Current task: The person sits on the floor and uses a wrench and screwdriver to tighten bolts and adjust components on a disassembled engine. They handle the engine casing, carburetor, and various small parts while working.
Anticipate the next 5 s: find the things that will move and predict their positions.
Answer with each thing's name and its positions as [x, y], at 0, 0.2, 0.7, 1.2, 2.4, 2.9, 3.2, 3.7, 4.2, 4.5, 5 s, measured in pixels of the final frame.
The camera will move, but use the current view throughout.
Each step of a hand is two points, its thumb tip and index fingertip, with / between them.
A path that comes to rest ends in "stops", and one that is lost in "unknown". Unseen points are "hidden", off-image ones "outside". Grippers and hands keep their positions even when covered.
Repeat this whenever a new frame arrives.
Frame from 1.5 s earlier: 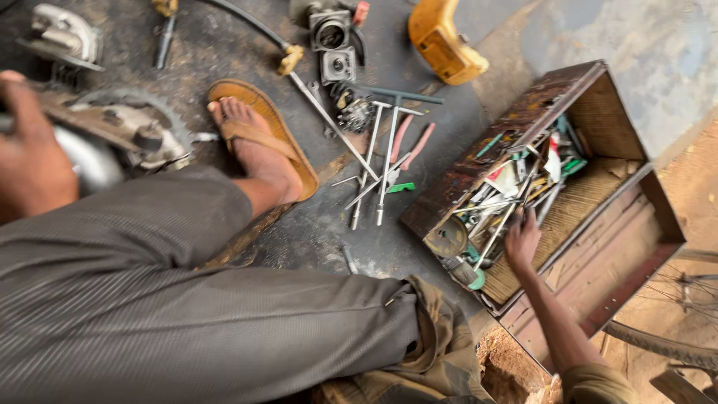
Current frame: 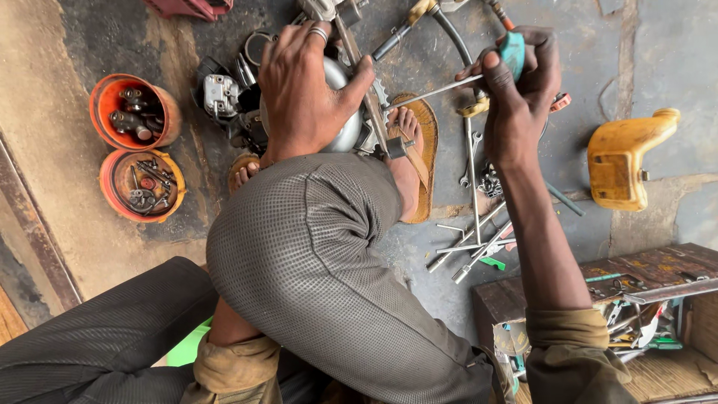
teal-handled screwdriver: [466, 81] [464, 76] [463, 66] [459, 78] [451, 65] [420, 64] [427, 68] [436, 75] [435, 71] [434, 69] [448, 62]
right hand: [489, 55]/[508, 45] [488, 49]/[505, 39] [483, 43]/[502, 28] [483, 60]/[492, 63] [516, 15]/[490, 41] outside/[439, 29] outside/[460, 19] outside/[474, 25] outside/[477, 35] outside/[472, 42] outside/[478, 23]

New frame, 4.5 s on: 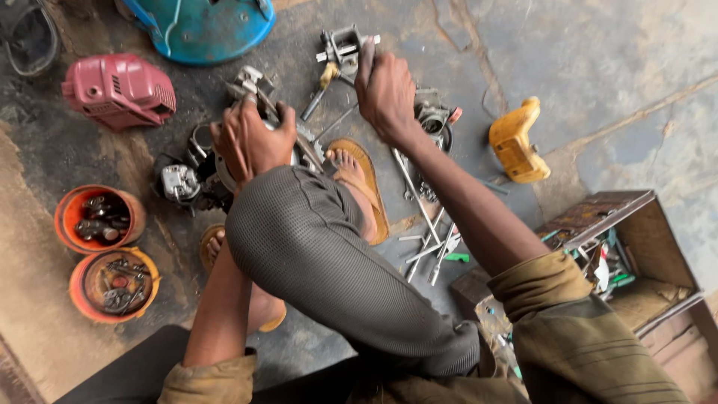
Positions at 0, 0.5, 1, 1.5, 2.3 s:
teal-handled screwdriver: [351, 110] [359, 103] [357, 83] [347, 78] [346, 78]
left hand: [280, 105]/[259, 108] [286, 105]/[271, 117] [289, 104]/[276, 117] stops
right hand: [366, 49]/[370, 85] [355, 61]/[368, 72] [355, 40]/[381, 60] [343, 39]/[366, 60] [349, 41]/[369, 39]

